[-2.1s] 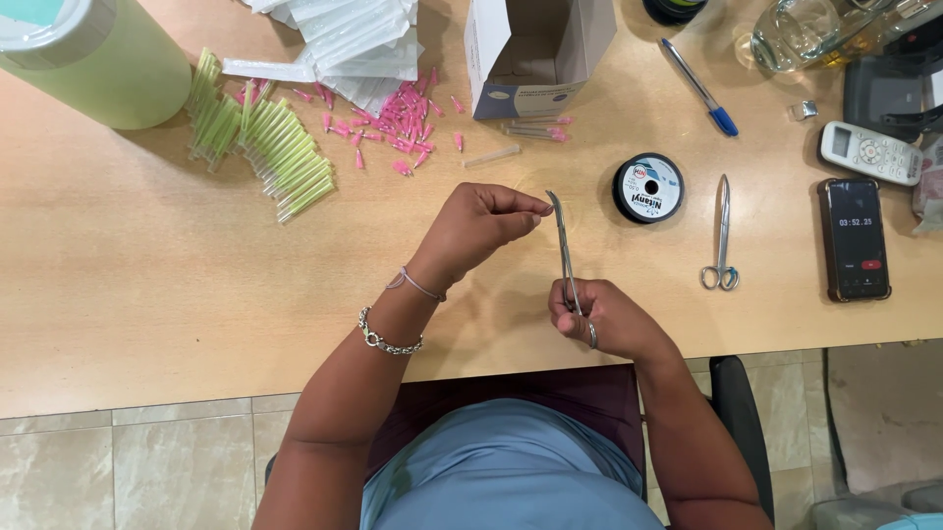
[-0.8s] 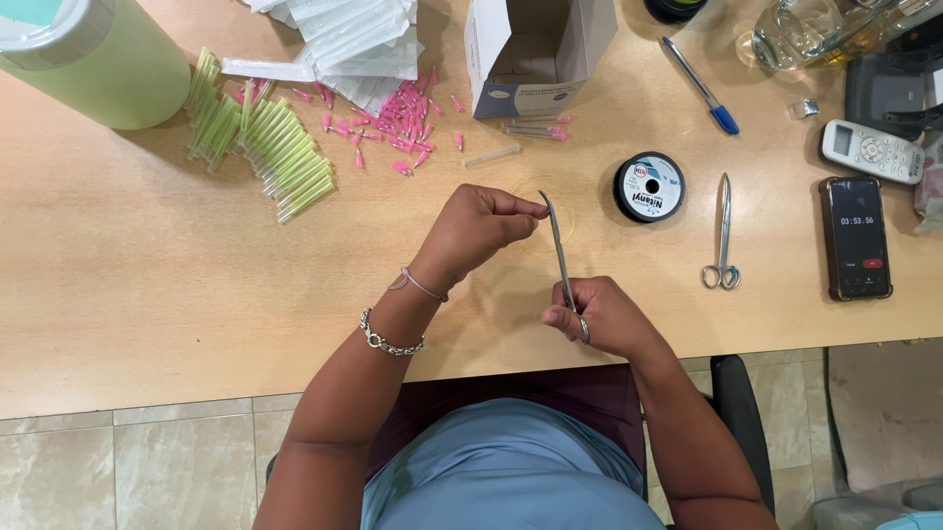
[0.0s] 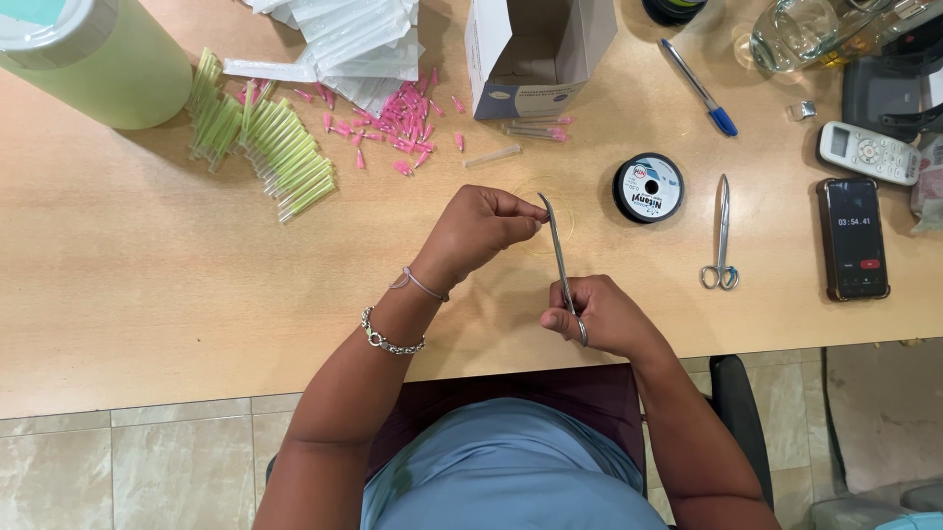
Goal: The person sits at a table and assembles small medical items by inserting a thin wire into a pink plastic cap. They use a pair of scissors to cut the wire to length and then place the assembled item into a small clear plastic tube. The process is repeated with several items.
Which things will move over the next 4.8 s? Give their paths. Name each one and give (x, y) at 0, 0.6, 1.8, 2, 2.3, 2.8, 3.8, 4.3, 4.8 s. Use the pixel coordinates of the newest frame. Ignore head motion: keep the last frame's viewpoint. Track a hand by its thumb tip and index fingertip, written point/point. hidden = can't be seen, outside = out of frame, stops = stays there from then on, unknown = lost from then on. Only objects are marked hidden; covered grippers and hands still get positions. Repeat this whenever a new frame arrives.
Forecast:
steel forceps (needle holder): (561, 266) (563, 268) (599, 274) stops
small needle with yellow-green thread: (554, 216) (551, 217) (520, 174) (516, 170) (524, 176) (500, 159) (492, 153) (540, 175) (534, 175)
left hand: (535, 225)/(547, 212) (532, 224)/(546, 214) (515, 183)/(515, 172) (509, 184)/(509, 175) (522, 189)/(523, 180) (498, 163)/(497, 128) (489, 156)/(485, 110) (528, 212)/(541, 173) (515, 204)/(530, 172)
right hand: (535, 317)/(559, 325) (535, 320)/(551, 323) (552, 176)/(547, 165) (520, 155)/(516, 157) (535, 146)/(529, 152) (505, 174)/(509, 183) (506, 184)/(504, 186) (555, 150)/(545, 146) (547, 158)/(535, 157)

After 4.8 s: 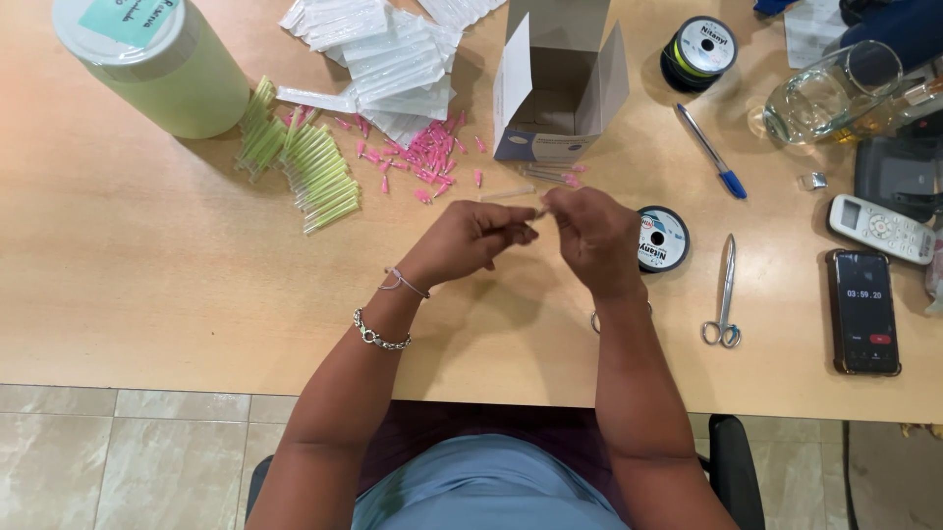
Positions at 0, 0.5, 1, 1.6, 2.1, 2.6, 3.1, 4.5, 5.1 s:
small needle with yellow-green thread: (538, 215) (501, 183) (533, 201) (525, 194) (520, 191) (519, 199) (523, 247) (527, 207) (515, 213)
left hand: (519, 240)/(536, 213) (498, 197)/(503, 157) (511, 224)/(529, 206) (520, 214)/(522, 184) (520, 210)/(522, 178) (515, 215)/(520, 188) (513, 258)/(522, 223) (511, 210)/(512, 209) (506, 215)/(505, 222)
right hand: (551, 201)/(540, 199) (514, 212)/(514, 213) (549, 197)/(547, 193) (539, 199)/(537, 204) (536, 204)/(529, 211) (528, 214)/(536, 204) (524, 248)/(520, 214) (518, 223)/(530, 192) (515, 224)/(510, 198)

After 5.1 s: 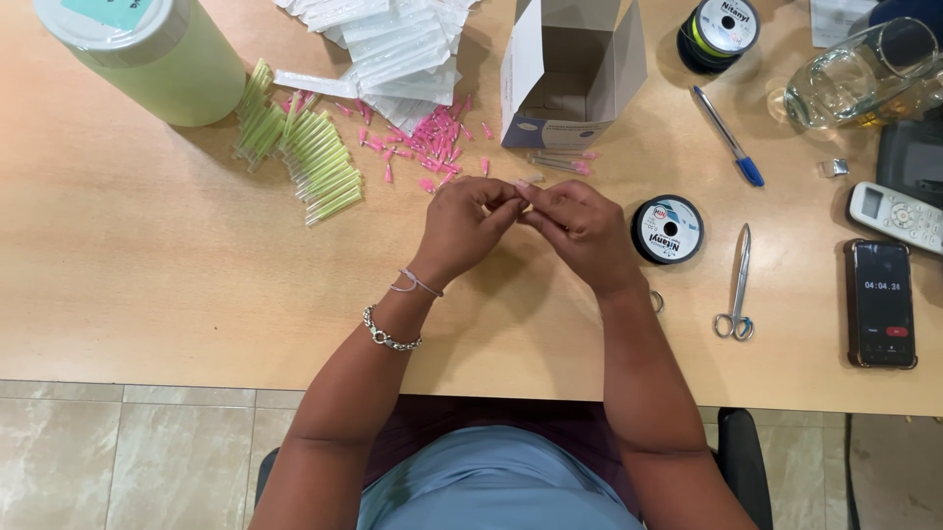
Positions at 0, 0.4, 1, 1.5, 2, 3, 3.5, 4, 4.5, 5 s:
small needle with yellow-green thread: (526, 203) (532, 195) (527, 203) (527, 201) (522, 209) (562, 188) (583, 181) (557, 190) (547, 194) (537, 201)
left hand: (516, 205)/(515, 212) (519, 199)/(522, 197) (518, 208)/(516, 207) (518, 205)/(525, 198) (523, 213)/(523, 205) (518, 200)/(516, 180) (520, 190)/(526, 183) (525, 192)/(544, 184) (527, 195)/(546, 188) (536, 202)/(532, 197)
right hand: (525, 214)/(521, 187) (523, 218)/(524, 182) (522, 230)/(511, 168) (529, 205)/(523, 199) (532, 208)/(526, 208) (567, 184)/(568, 183) (593, 172)/(595, 172) (566, 184)/(568, 184) (558, 187)/(560, 188) (544, 195)/(544, 195)

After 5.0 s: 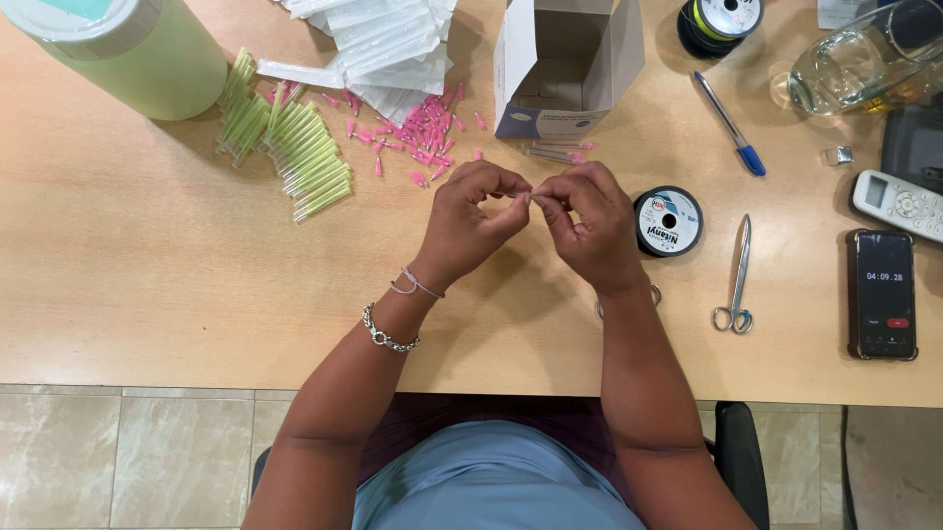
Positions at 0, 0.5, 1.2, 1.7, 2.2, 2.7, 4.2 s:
clear plastic tube: (522, 196) (526, 190) (519, 188) (524, 191) (533, 197) (539, 187) (531, 208)
right hand: (539, 190)/(539, 189) (539, 186)/(539, 190) (545, 185)/(547, 186) (541, 192)/(548, 184) (531, 211)/(543, 187) (557, 187)/(560, 167) (527, 212)/(535, 195)

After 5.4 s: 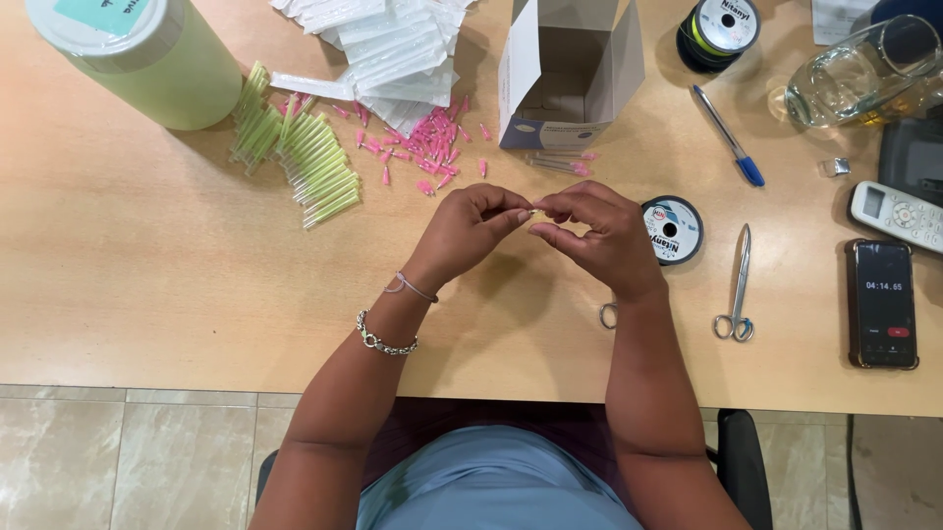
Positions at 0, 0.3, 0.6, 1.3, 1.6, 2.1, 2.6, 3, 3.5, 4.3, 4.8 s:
left hand: (527, 215)/(533, 207) (524, 223)/(530, 214) (524, 218)/(531, 212) (529, 227)/(532, 218) (527, 221)/(533, 213) (536, 217)/(541, 206) (530, 208)/(535, 200) (528, 198)/(535, 183) (334, 121)/(350, 118) (487, 166)/(478, 166) (553, 204)/(546, 189)
right hand: (535, 226)/(540, 206) (534, 220)/(535, 211) (530, 227)/(536, 208) (541, 222)/(536, 216) (544, 221)/(544, 209) (547, 218)/(550, 210) (539, 204)/(541, 199) (540, 195)/(540, 189) (566, 180)/(561, 170) (627, 172)/(624, 156) (583, 189)/(592, 180)

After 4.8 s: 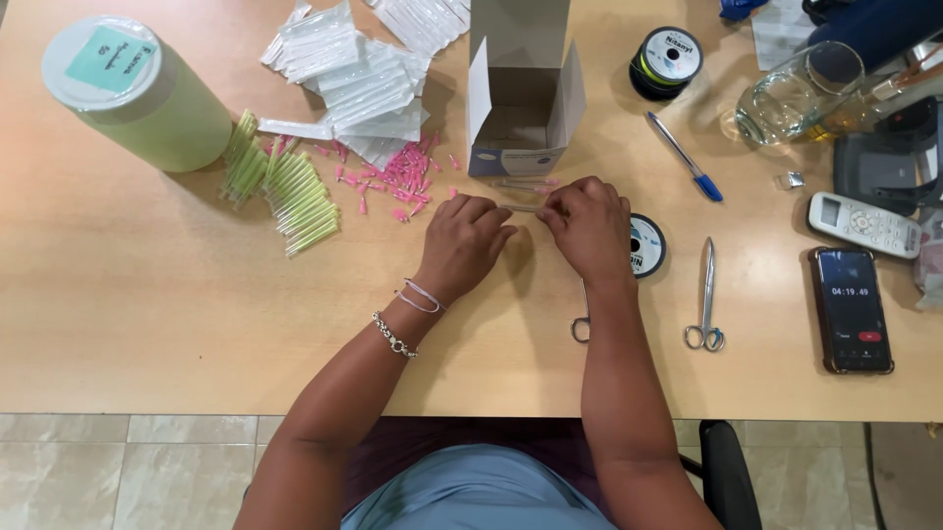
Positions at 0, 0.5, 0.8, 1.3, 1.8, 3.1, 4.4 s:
black spool of nylon line with white label: (642, 244) (642, 244) (642, 244) (642, 244) (642, 244) (588, 296) (639, 319)
needle with pink hub: (545, 212) (510, 216) (523, 215) (544, 213) (502, 238) (502, 238) hidden
clear plastic tube: (519, 208) (502, 215) (500, 217) (497, 222) (486, 215) (486, 215) hidden
left hand: (514, 227)/(507, 213) (498, 219)/(502, 217) (441, 190)/(450, 188) (489, 224)/(481, 203) (463, 201)/(455, 191) (540, 330)/(548, 290) (513, 252)/(518, 224)
right hand: (545, 212)/(553, 203) (513, 209)/(510, 205) (626, 171)/(627, 167) (551, 219)/(556, 207) (537, 231)/(535, 214) (554, 330)/(625, 251) (685, 369)/(667, 243)

